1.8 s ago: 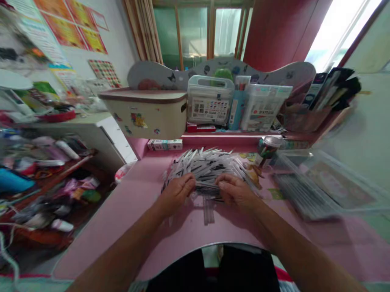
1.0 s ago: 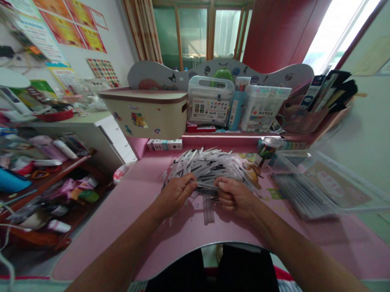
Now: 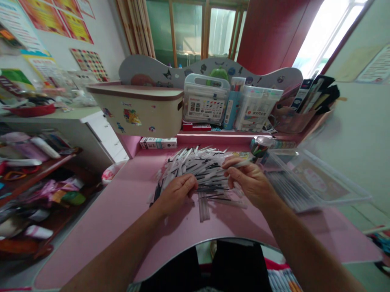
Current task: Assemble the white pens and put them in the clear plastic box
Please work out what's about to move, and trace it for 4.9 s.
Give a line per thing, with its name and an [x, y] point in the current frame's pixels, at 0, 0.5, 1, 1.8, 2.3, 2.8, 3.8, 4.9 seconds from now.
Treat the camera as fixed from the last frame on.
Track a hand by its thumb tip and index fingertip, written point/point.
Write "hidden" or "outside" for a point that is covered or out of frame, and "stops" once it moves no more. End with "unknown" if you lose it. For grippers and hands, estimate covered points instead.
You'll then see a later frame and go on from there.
white pen: [239, 165] [316, 166] hidden hidden hidden hidden hidden hidden
thin black pen refill: hidden hidden hidden [223, 200] [223, 200] [223, 200] [219, 200] [224, 187]
left hand: [196, 178]/[195, 191] [189, 175]/[193, 178] [190, 176]/[190, 173] [189, 175]/[191, 174] [182, 168]/[186, 178] [192, 177]/[193, 181] [195, 183]/[197, 181] [196, 188]/[200, 187]
right hand: [229, 170]/[226, 170] [304, 154]/[311, 157] [296, 180]/[303, 183] [303, 161]/[315, 172] [236, 200]/[236, 203] [240, 203]/[237, 206] [230, 203]/[226, 205] [238, 190]/[234, 185]

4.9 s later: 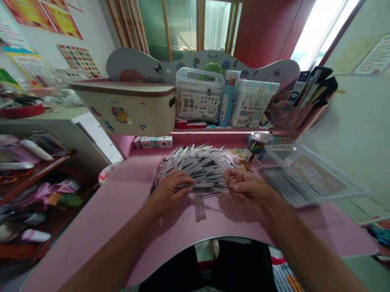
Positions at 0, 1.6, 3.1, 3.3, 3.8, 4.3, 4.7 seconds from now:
white pen: [196, 186] [182, 178] [149, 169] [152, 170] [190, 181] [193, 185] [195, 186]
left hand: [191, 187]/[195, 186] [187, 179]/[176, 155] [153, 163]/[146, 151] [155, 161]/[150, 150] [193, 186]/[195, 180] [194, 190]/[198, 185] [196, 193]/[196, 197]
right hand: [234, 189]/[230, 184] [239, 166]/[227, 168] [175, 191]/[175, 194] [174, 187]/[175, 190] [207, 173]/[202, 172] [204, 178]/[200, 178] [204, 183]/[199, 183]

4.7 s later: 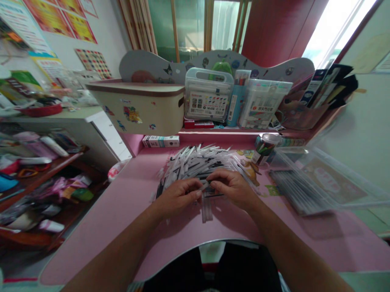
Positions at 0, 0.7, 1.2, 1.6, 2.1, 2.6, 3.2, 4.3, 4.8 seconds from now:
white pen: [202, 187] [203, 189] [204, 190] [204, 191] [204, 192] [204, 192] [204, 188] [208, 187] [210, 184]
left hand: [203, 194]/[203, 197] [202, 196]/[204, 198] [203, 197]/[204, 199] [203, 198]/[204, 200] [203, 198]/[204, 200] [203, 198]/[204, 201] [201, 194]/[200, 199] [150, 194]/[150, 195] [150, 194]/[150, 193]
right hand: [211, 184]/[207, 183] [210, 185]/[214, 190] [211, 184]/[215, 189] [211, 187]/[213, 188] [211, 187]/[212, 189] [211, 187]/[214, 192] [210, 187]/[210, 185] [223, 180]/[223, 175] [218, 178]/[219, 173]

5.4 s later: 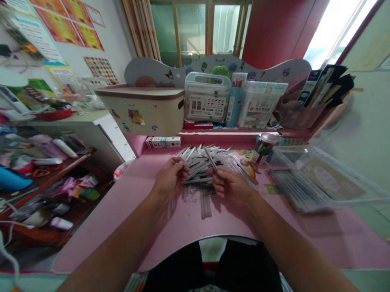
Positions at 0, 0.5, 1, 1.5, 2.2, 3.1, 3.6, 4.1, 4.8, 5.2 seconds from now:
white pen: [211, 161] [197, 174] [197, 180] [199, 181] [201, 183] [320, 171] hidden hidden hidden hidden
left hand: [185, 163]/[182, 162] [185, 165]/[185, 165] [187, 169]/[191, 177] [190, 171]/[188, 183] [193, 172]/[190, 183] [201, 179]/[198, 185] [194, 175]/[191, 180] [192, 173]/[189, 177] [188, 169]/[185, 175] [196, 181]/[198, 172]
right hand: [217, 173]/[211, 173] [209, 183]/[202, 183] [206, 187]/[206, 191] [207, 184]/[208, 191] [208, 191]/[202, 184] [310, 163]/[310, 161] unknown

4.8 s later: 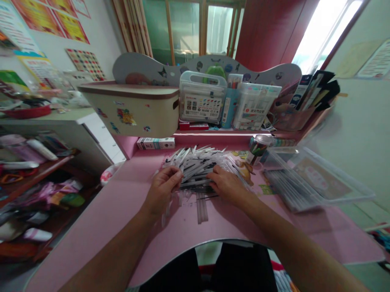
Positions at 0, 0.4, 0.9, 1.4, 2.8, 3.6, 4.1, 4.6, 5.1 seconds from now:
white pen: hidden hidden hidden hidden [198, 184] [150, 153] [134, 155] [127, 149] [186, 174]
thin black pen refill: hidden [211, 196] [211, 196] [217, 175] [213, 185] hidden hidden hidden hidden
left hand: [183, 173]/[180, 179] [191, 184]/[194, 175] [184, 175]/[187, 171] [185, 177]/[187, 174] [192, 182]/[197, 182] [160, 161]/[144, 139] [144, 157]/[117, 138] [142, 157]/[114, 141] [189, 183]/[189, 161]
right hand: [211, 183]/[208, 181] [212, 178]/[209, 179] [213, 196]/[213, 197] [221, 182]/[223, 182] [221, 188]/[216, 183] [206, 195]/[205, 196] [149, 208]/[152, 205] [143, 203]/[146, 204] [209, 174]/[207, 172]

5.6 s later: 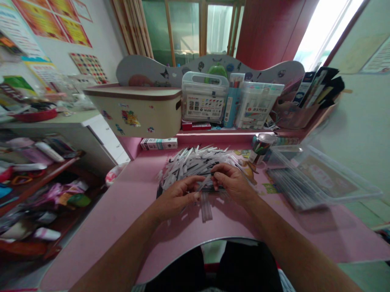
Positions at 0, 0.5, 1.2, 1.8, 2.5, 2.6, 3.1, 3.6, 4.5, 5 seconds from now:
white pen: [203, 183] [204, 184] [205, 184] [205, 186] [206, 186] [205, 186] [206, 187] [205, 188] [169, 171] [167, 171]
left hand: [200, 194]/[206, 181] [200, 194]/[206, 182] [201, 197]/[207, 187] [200, 198]/[208, 189] [198, 199]/[208, 189] [198, 199]/[208, 190] [200, 200]/[209, 193] [200, 200]/[208, 191] [173, 166]/[172, 161] [170, 166]/[169, 163]
right hand: [214, 174]/[212, 172] [214, 176]/[212, 173] [212, 177]/[213, 181] [212, 177]/[218, 185] [215, 175]/[217, 183] [216, 180]/[215, 181] [215, 178]/[217, 184] [211, 178]/[218, 187] [219, 173]/[214, 172] [197, 196]/[193, 195]

